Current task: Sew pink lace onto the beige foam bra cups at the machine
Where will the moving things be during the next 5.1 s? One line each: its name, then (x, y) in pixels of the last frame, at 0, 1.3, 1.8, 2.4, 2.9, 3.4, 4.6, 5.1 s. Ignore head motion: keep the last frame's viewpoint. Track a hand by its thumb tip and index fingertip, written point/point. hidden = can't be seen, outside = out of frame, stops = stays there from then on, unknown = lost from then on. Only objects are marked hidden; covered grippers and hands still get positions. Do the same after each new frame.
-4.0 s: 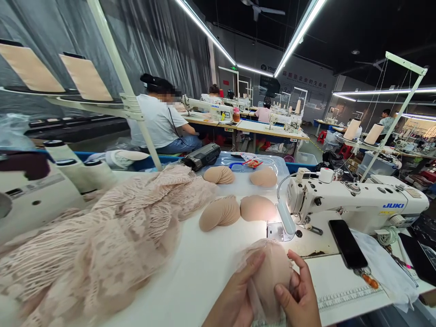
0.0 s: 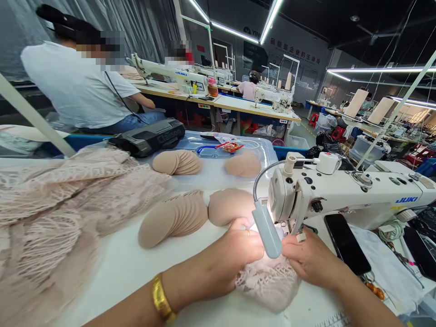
beige foam bra cup with pink lace: (270, 275) (260, 247) (264, 257) (263, 256) (262, 253) stops
left hand: (262, 261)/(268, 272) (260, 265)/(261, 256) unknown
right hand: (293, 254)/(288, 262) (283, 254)/(273, 258) (297, 242)/(293, 252) (283, 244)/(276, 241) (282, 246)/(276, 240) (285, 246)/(279, 243) (293, 239)/(287, 241) (288, 248)/(284, 253)

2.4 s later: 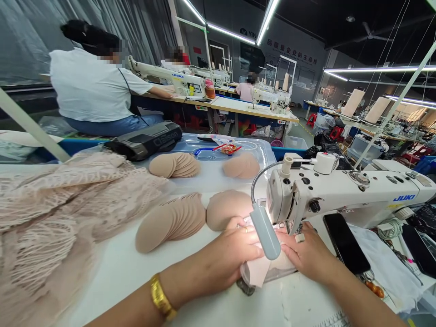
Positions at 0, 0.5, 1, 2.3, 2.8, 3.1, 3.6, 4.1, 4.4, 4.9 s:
beige foam bra cup with pink lace: (262, 257) (261, 255) (261, 255) (261, 253) (260, 253) (257, 243) (254, 232) (248, 221) (247, 216) (247, 216)
right hand: (282, 245)/(276, 242) (282, 247)/(275, 241) (284, 247)/(279, 244) (292, 239)/(286, 241) (288, 249)/(284, 254) (285, 263)/(285, 274) (284, 253)/(286, 263) (283, 247)/(280, 251) (284, 250)/(282, 257) (277, 268)/(268, 271)

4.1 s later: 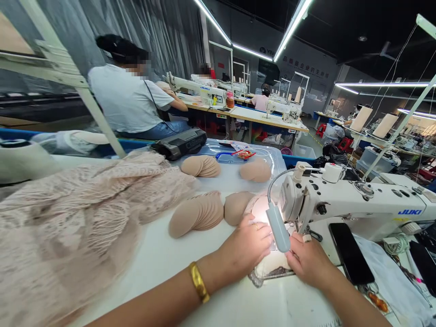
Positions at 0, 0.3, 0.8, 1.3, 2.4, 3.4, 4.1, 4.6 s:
pink lace piece with mesh lining: hidden hidden hidden outside (178, 325) (242, 247) (231, 259) (231, 257)
left hand: (272, 245)/(269, 251) (203, 304)/(216, 271) outside (191, 288)/(186, 268) (193, 260)/(187, 265) (237, 274)/(244, 288) (256, 269)/(261, 275) (260, 267)/(264, 273)
right hand: (291, 250)/(287, 253) (291, 253)/(289, 259) (285, 267)/(276, 270) (231, 289)/(233, 276) (241, 250)/(238, 269) unknown

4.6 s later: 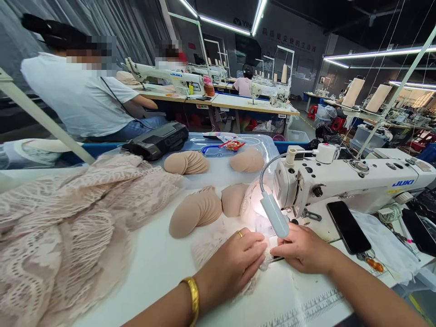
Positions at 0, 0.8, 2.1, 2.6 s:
pink lace piece with mesh lining: (230, 248) (255, 235) (222, 291) (239, 323)
beige foam bra cup: hidden hidden (235, 300) (246, 326)
left hand: (261, 253)/(265, 257) (272, 230)/(272, 241) unknown
right hand: (285, 250)/(277, 259) (293, 236)/(290, 242) (249, 319)/(260, 267) (270, 324)/(281, 260)

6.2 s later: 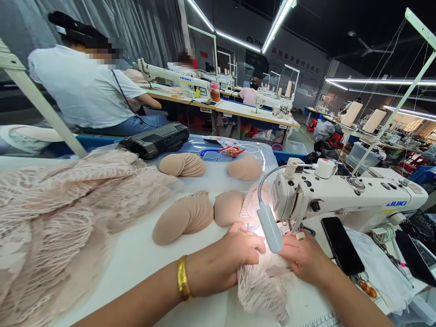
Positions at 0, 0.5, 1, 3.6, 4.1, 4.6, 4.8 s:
pink lace piece with mesh lining: (266, 282) (266, 276) (268, 269) (265, 246) (266, 246) (265, 246) (259, 238)
beige foam bra cup: (266, 268) (266, 265) (267, 260) (265, 246) (266, 246) (265, 246) (259, 238)
right hand: (290, 251)/(279, 260) (285, 273)/(282, 287) (289, 262)/(286, 269) (289, 244)/(278, 244) (293, 241)/(282, 235) (291, 244)/(282, 247) (291, 260)/(286, 270)

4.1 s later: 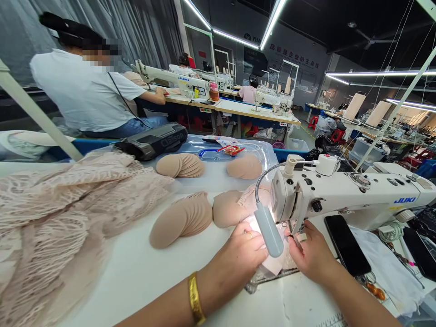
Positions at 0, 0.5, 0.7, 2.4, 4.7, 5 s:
pink lace piece with mesh lining: (267, 247) (267, 247) (260, 238) (241, 169) hidden hidden
beige foam bra cup: (267, 247) (267, 247) (260, 238) (238, 176) hidden hidden
right hand: (295, 241)/(284, 236) (293, 244)/(284, 247) (293, 261)/(288, 271) (288, 250)/(291, 256) unknown

